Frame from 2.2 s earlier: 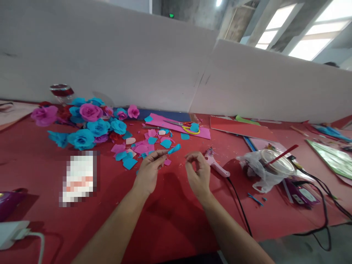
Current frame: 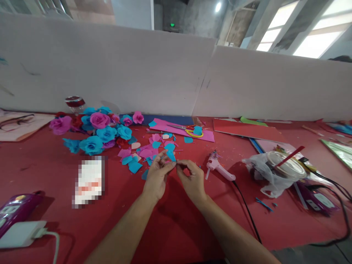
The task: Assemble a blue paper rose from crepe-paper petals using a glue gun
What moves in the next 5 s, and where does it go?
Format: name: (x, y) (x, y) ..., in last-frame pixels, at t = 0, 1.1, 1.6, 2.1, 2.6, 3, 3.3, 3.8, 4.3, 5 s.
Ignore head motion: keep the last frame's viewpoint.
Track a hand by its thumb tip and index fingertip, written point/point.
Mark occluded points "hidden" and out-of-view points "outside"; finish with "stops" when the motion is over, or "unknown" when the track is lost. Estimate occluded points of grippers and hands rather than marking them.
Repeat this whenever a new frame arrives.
blue paper rose bud on a stem: (172, 156) (171, 154) (172, 153) (181, 156) (177, 155) (176, 154) (177, 154) stops
pink hot glue gun: (217, 166) (217, 166) (217, 166) (217, 166) (217, 166) (217, 166) (216, 165) (212, 175) (206, 171) (204, 172)
left hand: (175, 163)/(169, 154) (176, 163)/(173, 161) (175, 161)/(171, 159) (179, 165)/(177, 163) (175, 163)/(172, 163) (170, 162)/(171, 163) (167, 160)/(169, 159) stops
right hand: (179, 167)/(176, 165) (174, 167)/(175, 171) (182, 163)/(179, 169) (182, 164)/(181, 167) (197, 161)/(194, 166) (225, 177)/(223, 166) (224, 173)/(221, 162) (208, 182)/(204, 186) (202, 178)/(203, 188) (198, 180)/(199, 187)

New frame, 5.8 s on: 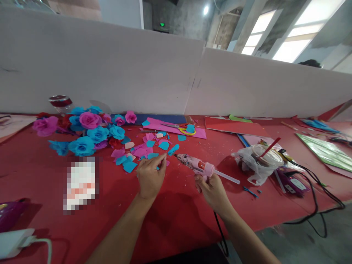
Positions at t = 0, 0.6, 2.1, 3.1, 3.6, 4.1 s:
blue paper rose bud on a stem: (174, 150) (174, 150) (164, 145) (160, 144) (160, 146) (156, 147)
pink hot glue gun: (199, 166) (200, 164) (205, 166) (212, 164) stops
left hand: (164, 159)/(166, 154) (165, 160)/(166, 155) (156, 154)/(158, 150) (161, 154)/(160, 151) (154, 150)/(155, 148) (156, 152)/(155, 148)
right hand: (193, 175)/(196, 183) (194, 172)/(196, 179) (206, 170)/(208, 170) (159, 158)/(159, 160) (161, 160)/(163, 161) (160, 162)/(160, 163)

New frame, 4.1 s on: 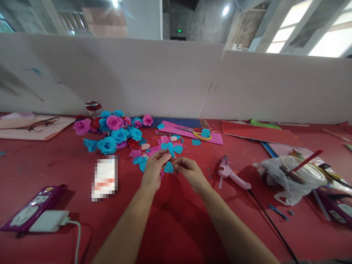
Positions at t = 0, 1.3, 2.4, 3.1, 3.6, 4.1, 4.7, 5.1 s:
blue paper rose bud on a stem: (171, 150) (178, 151) (179, 151) (178, 151) (178, 151) (175, 150) (179, 151) (179, 153)
left hand: (170, 155)/(170, 151) (178, 158)/(175, 158) (177, 157)/(176, 157) (178, 158)/(177, 158) (178, 160)/(177, 157) (177, 160)/(175, 157) (181, 162)/(179, 160) (180, 163)/(176, 160)
right hand: (174, 166)/(175, 167) (182, 160)/(180, 161) (181, 160)/(179, 160) (182, 161)/(178, 159) (181, 164)/(174, 157) (183, 163)/(178, 159) (179, 158)/(181, 155) (177, 160)/(177, 160)

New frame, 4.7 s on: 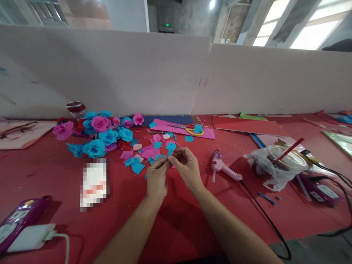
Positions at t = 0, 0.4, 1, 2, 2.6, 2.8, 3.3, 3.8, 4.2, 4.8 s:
blue paper rose bud on a stem: (171, 150) (171, 151) (171, 152) (156, 149) (140, 143) (152, 147) (161, 155) (163, 149) stops
left hand: (174, 160)/(171, 158) (172, 162)/(169, 159) (168, 160)/(169, 154) (164, 155)/(164, 153) (148, 150)/(146, 144) (157, 153)/(156, 148) (158, 152)/(161, 151) (167, 158)/(161, 150) (164, 154)/(160, 149) (166, 156)/(167, 155)
right hand: (171, 157)/(173, 153) (169, 159)/(169, 158) (170, 159)/(169, 161) (188, 149)/(186, 146) (202, 138)/(203, 134) (182, 144)/(178, 144) (165, 160)/(164, 160) (165, 160)/(164, 162) stops

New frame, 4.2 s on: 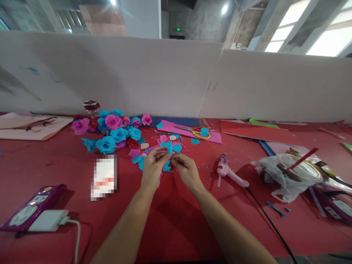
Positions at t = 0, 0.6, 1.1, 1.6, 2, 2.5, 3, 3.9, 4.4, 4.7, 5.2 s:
blue paper rose bud on a stem: (170, 150) (171, 150) (171, 152) (174, 148) (176, 148) (179, 150) (177, 150) (169, 150) (173, 151) (174, 152) (177, 151)
left hand: (171, 154)/(167, 149) (173, 156)/(174, 155) (174, 157)/(176, 156) (174, 156)/(174, 153) (177, 157)/(177, 154) (176, 159)/(177, 157) (173, 157)/(173, 151) (174, 156)/(175, 152) (172, 159)/(177, 154) (175, 158)/(177, 156) (176, 159)/(178, 157)
right hand: (171, 161)/(170, 162) (171, 161)/(169, 163) (172, 159)/(170, 160) (179, 156)/(177, 153) (179, 156)/(176, 153) (177, 156)/(176, 155) (176, 156)/(176, 154) (177, 161)/(172, 157) (176, 159)/(176, 157) (177, 158)/(177, 158) (180, 156)/(178, 157)

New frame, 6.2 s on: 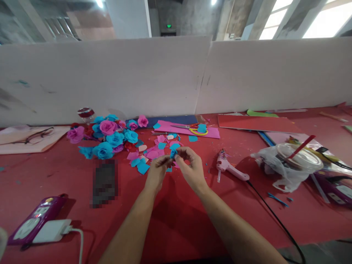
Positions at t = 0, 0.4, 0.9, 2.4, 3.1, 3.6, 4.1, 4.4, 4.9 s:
left hand: (174, 160)/(175, 160) (175, 162)/(177, 161) (175, 164)/(176, 166) (170, 158)/(171, 154) (174, 158)/(176, 160) (174, 158)/(175, 157) (173, 158)/(175, 158) (170, 158)/(174, 157) (168, 158)/(170, 155)
right hand: (177, 156)/(175, 154) (181, 155)/(176, 153) (179, 152)/(178, 157) (182, 152)/(182, 152) (175, 156)/(176, 154) (176, 155)/(176, 154) (176, 156)/(175, 157) (175, 156)/(174, 158) (173, 159)/(171, 158)

